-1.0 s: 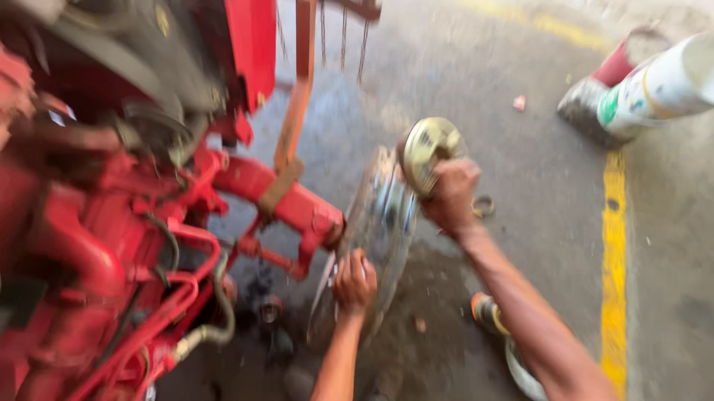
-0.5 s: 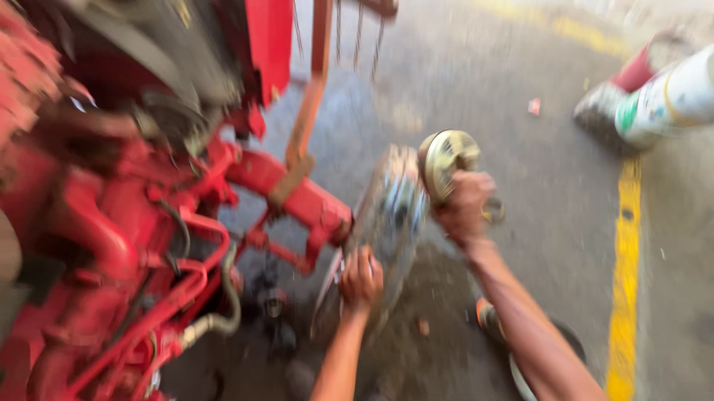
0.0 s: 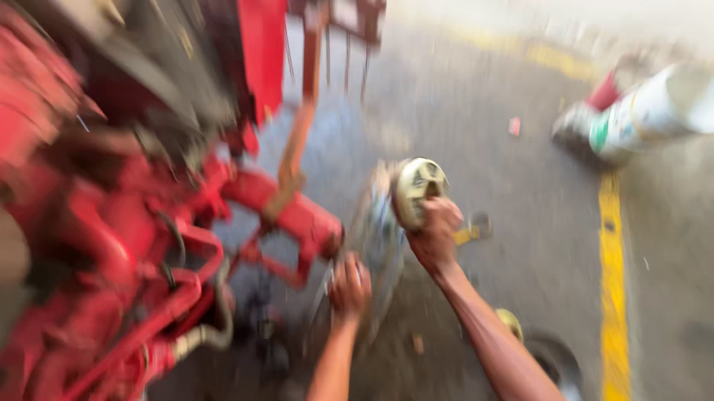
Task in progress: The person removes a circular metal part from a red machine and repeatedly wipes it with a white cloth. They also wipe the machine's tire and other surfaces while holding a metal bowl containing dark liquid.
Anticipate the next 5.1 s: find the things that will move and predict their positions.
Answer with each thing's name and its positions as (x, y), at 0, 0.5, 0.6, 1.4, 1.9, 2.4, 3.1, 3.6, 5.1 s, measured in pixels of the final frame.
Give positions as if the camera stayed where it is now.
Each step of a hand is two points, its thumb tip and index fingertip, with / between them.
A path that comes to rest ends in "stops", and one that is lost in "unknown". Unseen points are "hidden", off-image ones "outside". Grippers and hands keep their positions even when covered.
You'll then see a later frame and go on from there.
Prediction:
round metal mesh air filter: (419, 193) (400, 182) (448, 131) (436, 243) outside outside outside outside outside
white cloth with blue pattern: (331, 285) (351, 288) (354, 306) (322, 382) outside outside outside outside outside
left hand: (356, 259)/(352, 250) (349, 247)/(343, 240) (340, 255)/(334, 248) (282, 361)/(285, 330) outside outside outside outside outside
right hand: (414, 223)/(420, 206) (416, 199)/(425, 182) (430, 158)/(460, 140) (478, 269)/(448, 235) outside outside outside outside outside

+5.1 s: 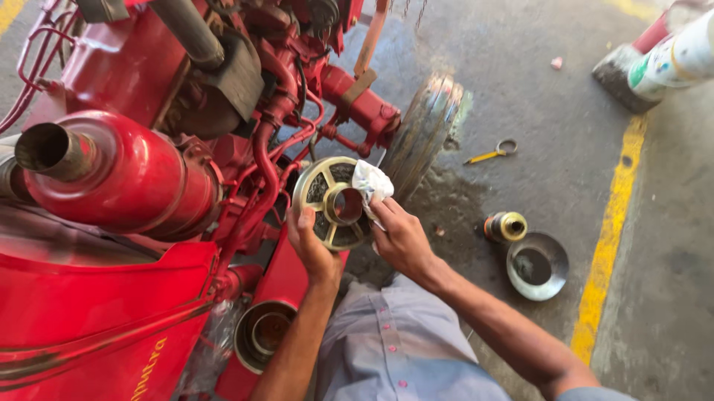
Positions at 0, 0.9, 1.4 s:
round metal mesh air filter: (336, 203) (375, 220) (403, 181)
white cloth with blue pattern: (371, 185) (442, 213) (484, 148)
left hand: (306, 213)/(306, 195) (327, 220)/(348, 209) (356, 179)/(375, 168)
right hand: (375, 225)/(366, 209) (451, 193)/(443, 192) (503, 128)/(492, 121)

